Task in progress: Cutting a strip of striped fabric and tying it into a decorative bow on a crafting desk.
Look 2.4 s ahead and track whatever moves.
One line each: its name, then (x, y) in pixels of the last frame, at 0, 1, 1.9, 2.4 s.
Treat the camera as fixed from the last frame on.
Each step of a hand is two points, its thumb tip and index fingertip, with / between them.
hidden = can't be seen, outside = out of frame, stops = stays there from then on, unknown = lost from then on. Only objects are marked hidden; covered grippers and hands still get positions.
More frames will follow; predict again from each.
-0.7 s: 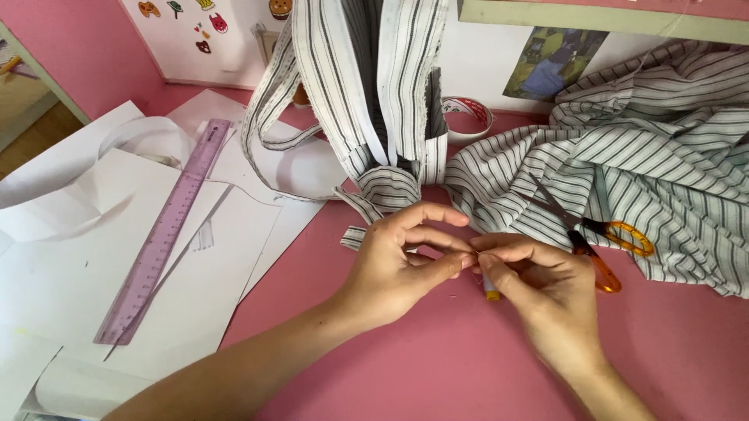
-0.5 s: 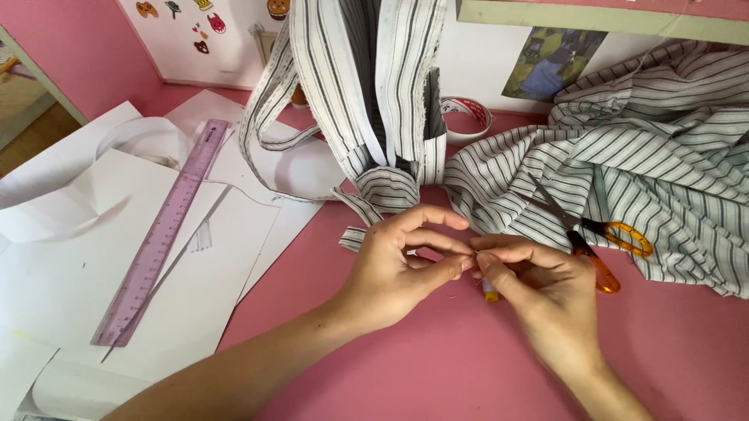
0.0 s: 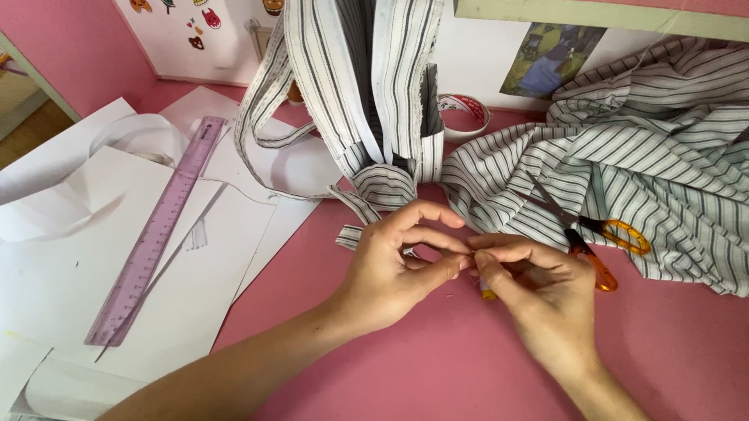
small white thread spool with yellow ends: (487, 283) (487, 283) (458, 270) (432, 298)
strand of white thread: (472, 254) (467, 252) (486, 261) (456, 261)
left hand: (466, 263)/(463, 228) (463, 261)/(459, 229) (458, 278)/(466, 246) (456, 261)/(455, 225)
right hand: (481, 261)/(478, 268) (477, 260)/(471, 256) (546, 226)/(547, 220) (442, 281)/(435, 264)

